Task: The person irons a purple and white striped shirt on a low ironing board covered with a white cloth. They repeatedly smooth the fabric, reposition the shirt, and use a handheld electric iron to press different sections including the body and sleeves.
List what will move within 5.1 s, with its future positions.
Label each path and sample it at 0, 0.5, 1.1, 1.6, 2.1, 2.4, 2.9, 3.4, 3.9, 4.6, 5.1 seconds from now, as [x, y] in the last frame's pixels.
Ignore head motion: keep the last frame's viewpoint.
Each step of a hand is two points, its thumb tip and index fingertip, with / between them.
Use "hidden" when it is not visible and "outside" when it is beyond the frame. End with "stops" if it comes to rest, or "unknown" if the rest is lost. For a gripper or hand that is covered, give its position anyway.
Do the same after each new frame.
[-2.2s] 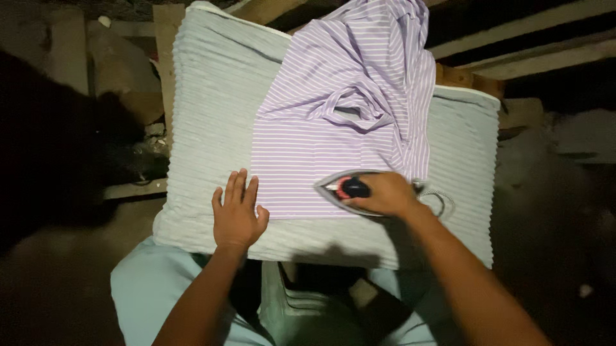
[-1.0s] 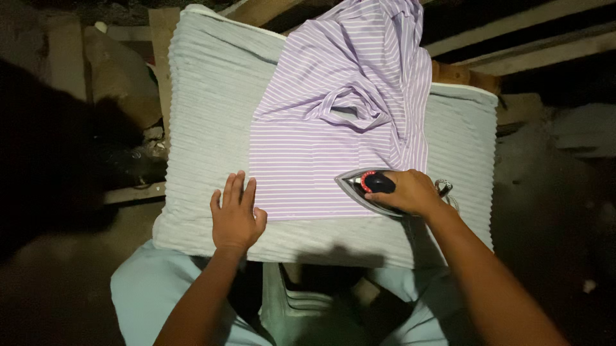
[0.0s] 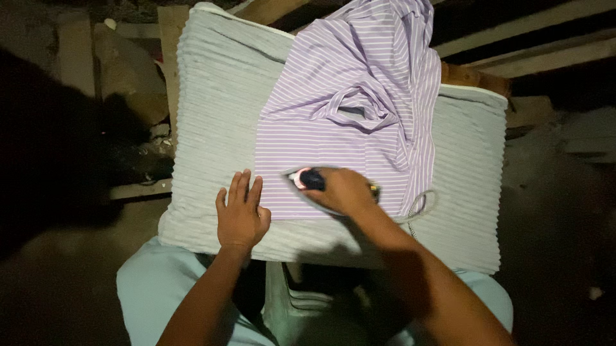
black electric iron: [328, 190] [381, 181] [312, 173] [319, 176] [366, 179] [373, 180] [445, 191] [440, 190] stops
purple and white striped shirt: [351, 120] [351, 120] [351, 120] [351, 120] [351, 120] [351, 120] [351, 120] [351, 120] [347, 130] [343, 147] [332, 148]
left hand: [258, 209]/[257, 178] [257, 208]/[255, 179] [256, 209]/[255, 179] [256, 207]/[254, 178] [256, 206]/[255, 177] [256, 208]/[254, 178] [256, 208]/[253, 178] [264, 200]/[255, 180] [252, 196]/[249, 197] [233, 209]/[229, 210] [214, 218]/[214, 207]
right hand: [303, 193]/[314, 175] [364, 174]/[382, 171] [285, 180]/[295, 161] [292, 177]/[302, 159] [350, 166]/[371, 169] [359, 167]/[381, 169] [455, 166]/[461, 184] [443, 182]/[455, 174] [392, 213]/[394, 215] [384, 228]/[385, 219] [365, 231]/[359, 215]

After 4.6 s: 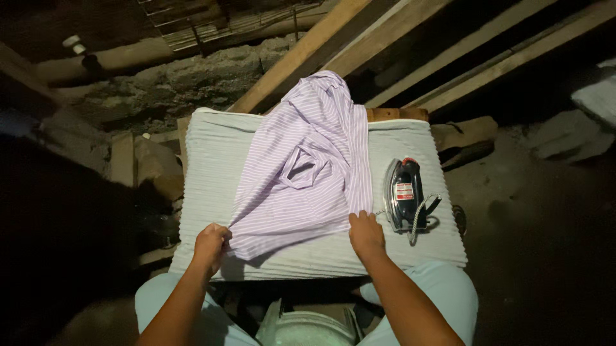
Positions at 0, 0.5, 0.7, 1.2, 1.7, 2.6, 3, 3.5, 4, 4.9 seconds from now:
purple and white striped shirt: [308, 173] [299, 175] [299, 176] [302, 194] [307, 196] [304, 190] stops
left hand: [228, 233]/[224, 234] [213, 239]/[211, 231] [209, 237]/[213, 230] [227, 240]/[232, 240] [234, 243]/[227, 242] [227, 208]/[227, 211] [232, 211]/[228, 227] [222, 218]/[222, 223] [226, 196]/[224, 205] [226, 189]/[223, 195]
right hand: [355, 228]/[354, 221] [340, 233]/[331, 221] [337, 231]/[331, 224] [370, 261]/[368, 256] [315, 218]/[315, 208] [309, 230]/[311, 227] [289, 273]/[288, 268] [356, 203]/[369, 194] [377, 186]/[383, 188] [315, 251]/[311, 247]

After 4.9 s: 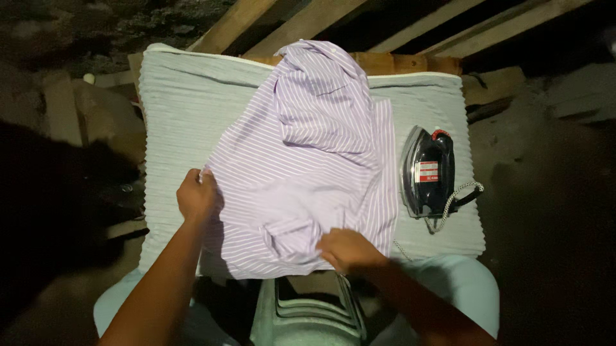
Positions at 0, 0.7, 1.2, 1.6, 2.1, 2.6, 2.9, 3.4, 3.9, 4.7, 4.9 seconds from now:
black electric iron: [428, 173] [428, 173] [428, 173] [428, 173] [428, 173] [437, 169] [428, 169] [316, 192] [364, 192] [272, 191] [309, 189]
left hand: [207, 172]/[204, 178] [207, 175]/[205, 182] [207, 174]/[206, 180] [207, 174]/[207, 181] [212, 181]/[208, 191] stops
right hand: [320, 257]/[316, 250] [341, 155]/[351, 139] [314, 190]/[319, 170] [296, 251]/[293, 237] [325, 231]/[329, 231] [444, 144]/[462, 142] [433, 149]/[442, 151] [299, 190]/[299, 177] [356, 188]/[358, 180] [256, 195]/[256, 180] [292, 189]/[291, 177]

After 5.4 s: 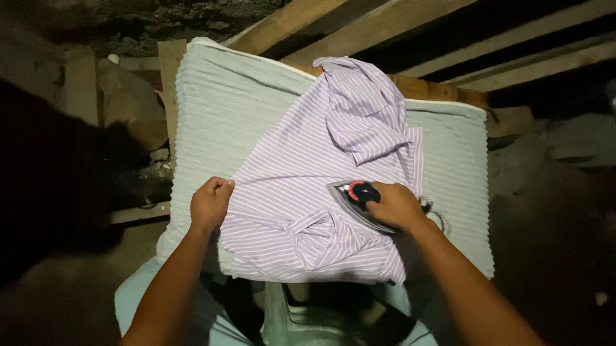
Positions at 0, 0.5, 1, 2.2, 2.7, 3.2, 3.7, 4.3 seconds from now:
black electric iron: [372, 206] [290, 178] [355, 196] [312, 173] [334, 196] [298, 182] [379, 205] [371, 199]
left hand: [231, 181]/[231, 188] [232, 182]/[229, 188] [231, 182]/[228, 187] [232, 185]/[227, 191] [230, 184]/[226, 191] [230, 185]/[226, 193] [229, 185]/[224, 191] [278, 201]/[279, 176]
right hand: [368, 203]/[370, 194] [265, 174]/[285, 164] [334, 191]/[354, 182] [288, 164]/[310, 159] [312, 195]/[326, 182] [273, 180]/[290, 169] [362, 196]/[383, 192] [352, 190]/[371, 185]

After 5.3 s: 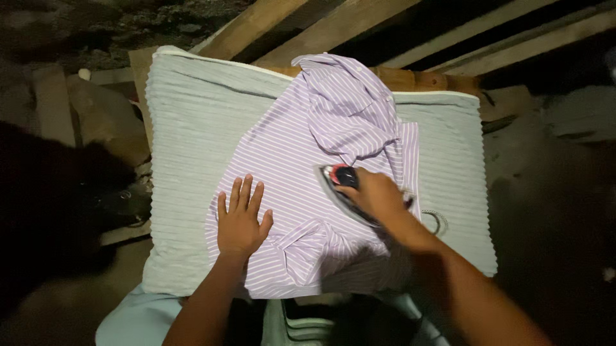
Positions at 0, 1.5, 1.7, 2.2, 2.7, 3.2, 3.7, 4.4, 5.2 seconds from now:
black electric iron: [359, 193] [374, 195] [370, 192] [302, 167] [331, 186] [320, 183] [308, 176] [318, 187] [348, 197]
right hand: [336, 190]/[359, 181] [356, 195]/[371, 180] [352, 194]/[361, 176] [276, 164]/[296, 153] [305, 183]/[326, 173] [295, 182]/[317, 169] [283, 172]/[306, 163] [290, 188]/[306, 173] [324, 195]/[345, 182]

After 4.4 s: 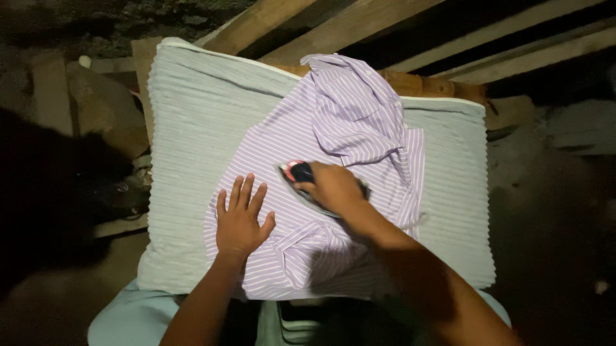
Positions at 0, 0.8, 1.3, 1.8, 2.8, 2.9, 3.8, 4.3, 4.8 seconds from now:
black electric iron: [321, 188] [350, 200] [341, 191] [299, 173] [330, 191] [312, 183] [367, 206] [315, 176] [306, 176]
right hand: [293, 188]/[310, 173] [327, 196]/[347, 185] [316, 189]/[337, 175] [272, 168]/[293, 160] [305, 188]/[320, 173] [286, 179]/[305, 168] [348, 202]/[373, 195] [289, 169]/[313, 162] [281, 166]/[303, 161]

